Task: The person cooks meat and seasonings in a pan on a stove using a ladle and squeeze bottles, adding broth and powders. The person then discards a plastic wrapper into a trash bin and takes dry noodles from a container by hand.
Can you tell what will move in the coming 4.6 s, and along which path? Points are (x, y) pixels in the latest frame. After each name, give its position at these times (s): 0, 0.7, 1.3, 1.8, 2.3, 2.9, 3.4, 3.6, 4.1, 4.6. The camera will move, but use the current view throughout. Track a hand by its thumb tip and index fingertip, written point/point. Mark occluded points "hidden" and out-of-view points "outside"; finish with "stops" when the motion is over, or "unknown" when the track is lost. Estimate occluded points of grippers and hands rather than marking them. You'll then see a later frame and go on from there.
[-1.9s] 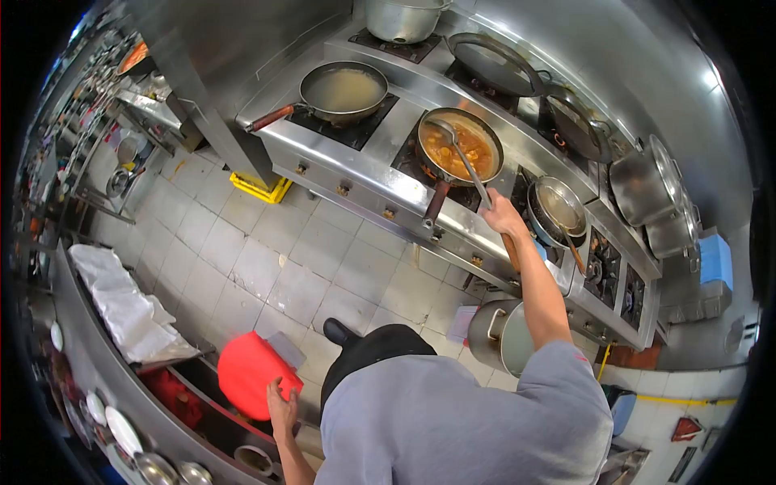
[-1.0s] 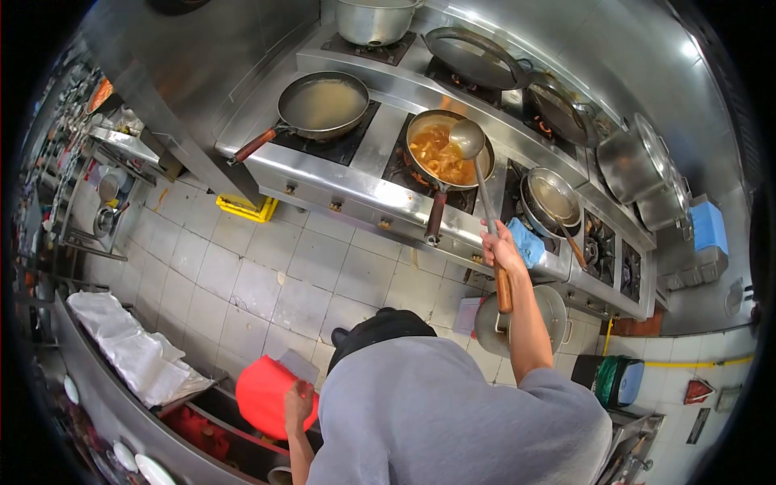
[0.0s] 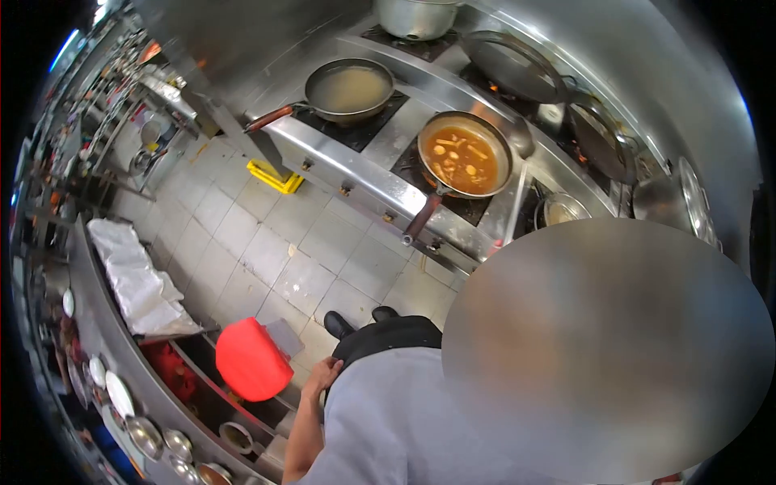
translucent plastic noodle container: (279, 446) (279, 446) (279, 446) (279, 446) (312, 448) (313, 448) (317, 449) (316, 455) stops
left hand: (341, 359)/(335, 357) (365, 438)/(366, 436) outside (319, 484)/(317, 483) (314, 483)/(310, 483) (323, 484)/(310, 484) outside (434, 465)/(438, 463) (493, 467)/(496, 465) outside
right hand: (492, 246)/(497, 242) (475, 238)/(481, 226) (307, 445)/(308, 441) (299, 460)/(311, 458) (330, 444)/(341, 436) (322, 457)/(317, 436) (297, 442)/(281, 434) (309, 452)/(305, 447) outside outside

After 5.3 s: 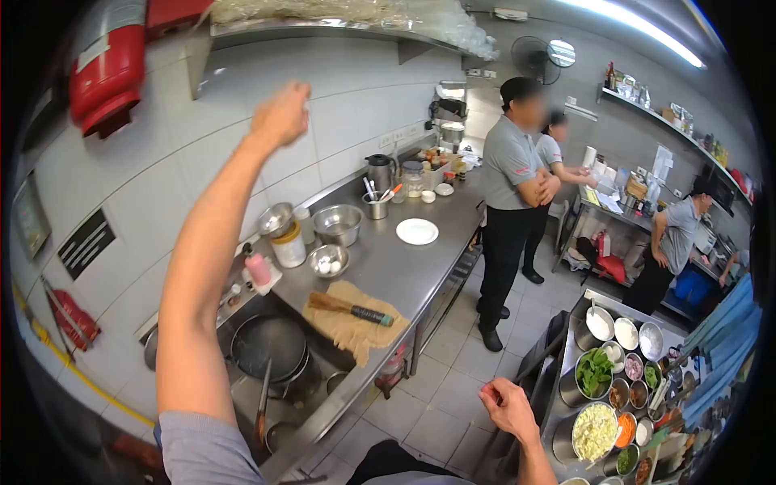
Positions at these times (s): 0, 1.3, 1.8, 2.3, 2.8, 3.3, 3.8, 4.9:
clear plastic noodle wrapper with green label: hidden (327, 5) (513, 198) hidden hidden hidden hidden hidden
block of dry white noodles: hidden hidden (503, 207) outside hidden hidden hidden hidden
left hand: (302, 108)/(304, 92) outside (481, 53)/(479, 61) unknown
right hand: (485, 394)/(490, 390) (499, 403)/(502, 404) (527, 450)/(530, 450) unknown

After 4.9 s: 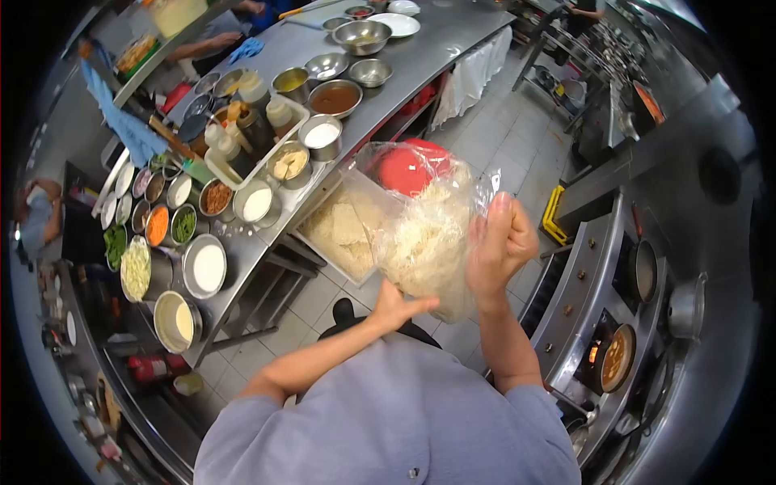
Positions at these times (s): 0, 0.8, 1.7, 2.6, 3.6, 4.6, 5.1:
clear plastic noodle wrapper with green label: (422, 230) (388, 242) (351, 226) (373, 234) (280, 393) outside outside
block of dry white noodles: (427, 246) (390, 245) (348, 226) stops
left hand: (438, 304)/(417, 253) (350, 242)/(368, 240) (364, 243)/(366, 244) (339, 254)/(327, 244) (272, 416)/(261, 401) outside outside
right hand: (501, 196)/(492, 231) (428, 228)/(441, 213) (374, 252)/(376, 252) (391, 250)/(391, 243) (286, 374)/(278, 375) outside outside

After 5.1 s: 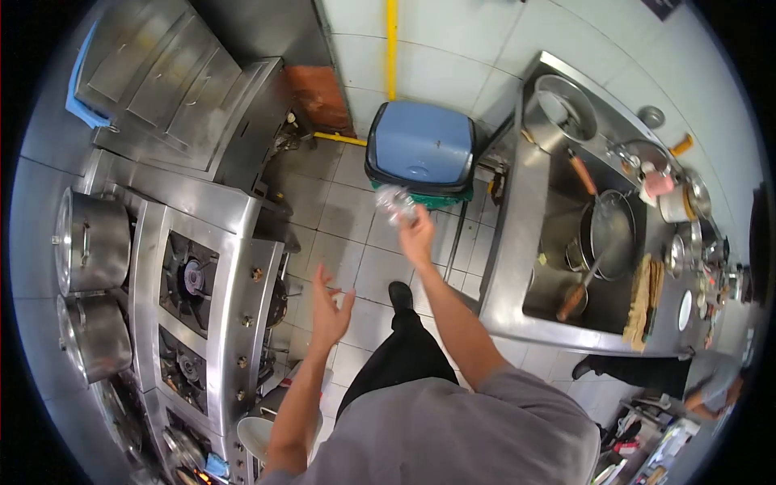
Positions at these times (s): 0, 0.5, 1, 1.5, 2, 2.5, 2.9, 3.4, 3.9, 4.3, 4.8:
clear plastic noodle wrapper with green label: (396, 205) (418, 157) hidden hidden hidden hidden hidden hidden hidden hidden hidden
left hand: (350, 290)/(316, 264) (339, 401)/(330, 396) (384, 429)/(382, 432) (391, 452)/(390, 449) outside (425, 483)/(427, 480) outside outside outside outside outside
right hand: (400, 214)/(406, 208) (420, 166)/(428, 148) (389, 302)/(390, 300) (385, 383)/(400, 367) (348, 464)/(345, 449) outside outside outside outside outside outside

